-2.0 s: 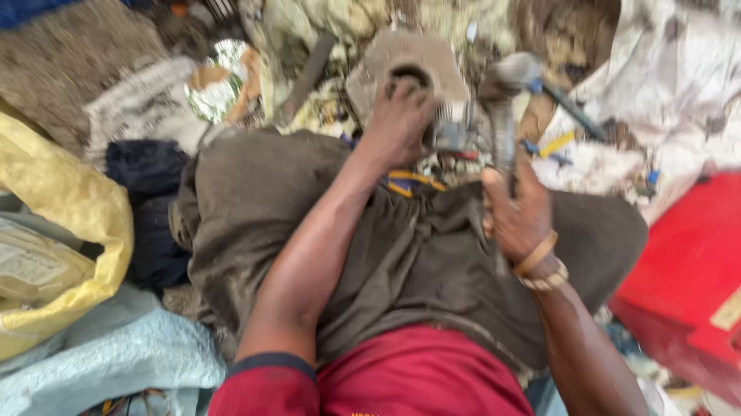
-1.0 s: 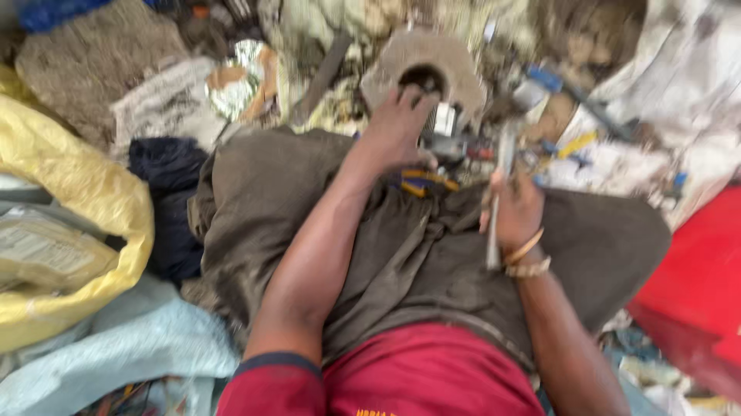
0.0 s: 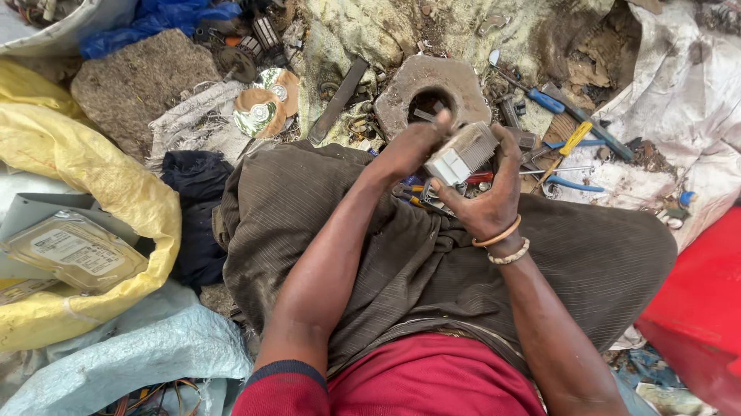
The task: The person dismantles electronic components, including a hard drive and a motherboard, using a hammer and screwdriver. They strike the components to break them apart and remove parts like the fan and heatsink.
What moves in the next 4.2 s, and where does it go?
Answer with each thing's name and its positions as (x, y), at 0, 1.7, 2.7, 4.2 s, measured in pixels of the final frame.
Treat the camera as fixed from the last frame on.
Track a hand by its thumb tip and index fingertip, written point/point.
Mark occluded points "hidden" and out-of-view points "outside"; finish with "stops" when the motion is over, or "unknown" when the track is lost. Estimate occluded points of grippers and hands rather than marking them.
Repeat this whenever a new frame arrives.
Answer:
black square cooling fan: (437, 198) (437, 198) (445, 192) (1, 275)
broken circuit board piece with bracket: (435, 155) (435, 155) (435, 155) (463, 138)
left hand: (444, 114)/(461, 138) (276, 50)/(292, 40) (443, 192)/(418, 180) (457, 162)/(482, 124)
right hand: (434, 183)/(503, 121) outside (491, 188)/(523, 153) (495, 190)/(508, 177)

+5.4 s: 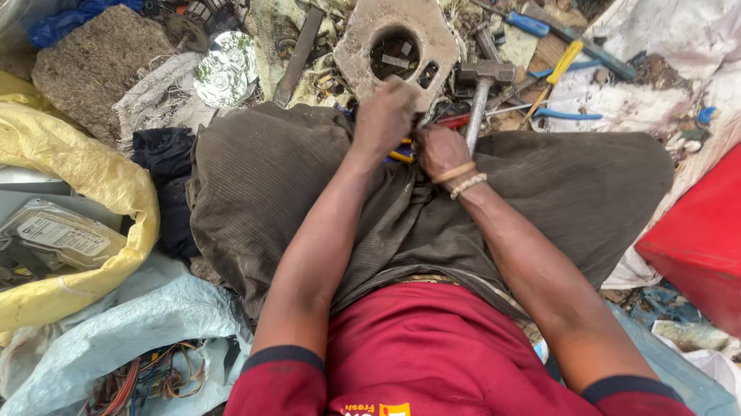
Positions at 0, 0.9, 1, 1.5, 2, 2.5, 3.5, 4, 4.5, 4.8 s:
broken circuit board piece with bracket: (415, 116) (443, 104) (431, 107) (191, 151) hidden hidden hidden hidden hidden hidden
small dark scrap fragment: hidden hidden hidden hidden hidden (320, 54) (331, 96) outside hidden hidden
left hand: (416, 100)/(417, 98) (431, 103)/(435, 111) (416, 96)/(435, 107) (145, 139)/(158, 137) (67, 127)/(58, 126) (329, 50)/(329, 48) (341, 81)/(342, 72) outside (39, 180)/outside (91, 148)/(48, 144)
right hand: (420, 146)/(416, 142) (502, 78)/(499, 69) (447, 99)/(450, 85) (391, 143)/(384, 124) (409, 122)/(411, 113) (387, 133)/(378, 123) (407, 127)/(409, 118) (560, 93)/(562, 91) (581, 117)/(587, 113) (644, 164)/(652, 158)

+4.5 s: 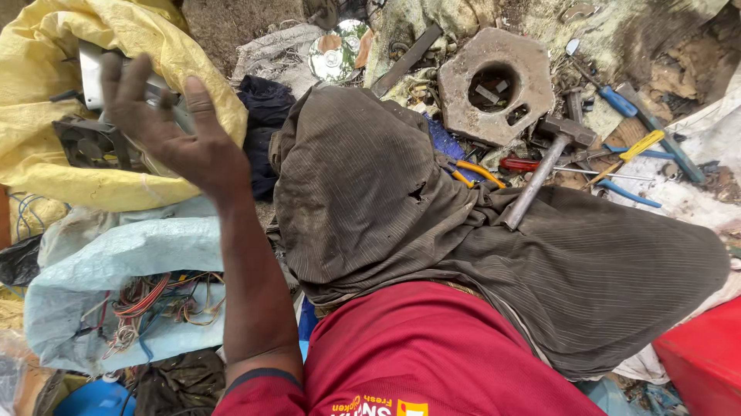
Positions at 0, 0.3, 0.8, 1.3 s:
left hand: (189, 86)/(141, 70) (236, 75)/(205, 60) (294, 61)/(270, 39) (463, 56)/(441, 48)
right hand: (671, 196)/(677, 194) (716, 257)/(725, 253) unknown

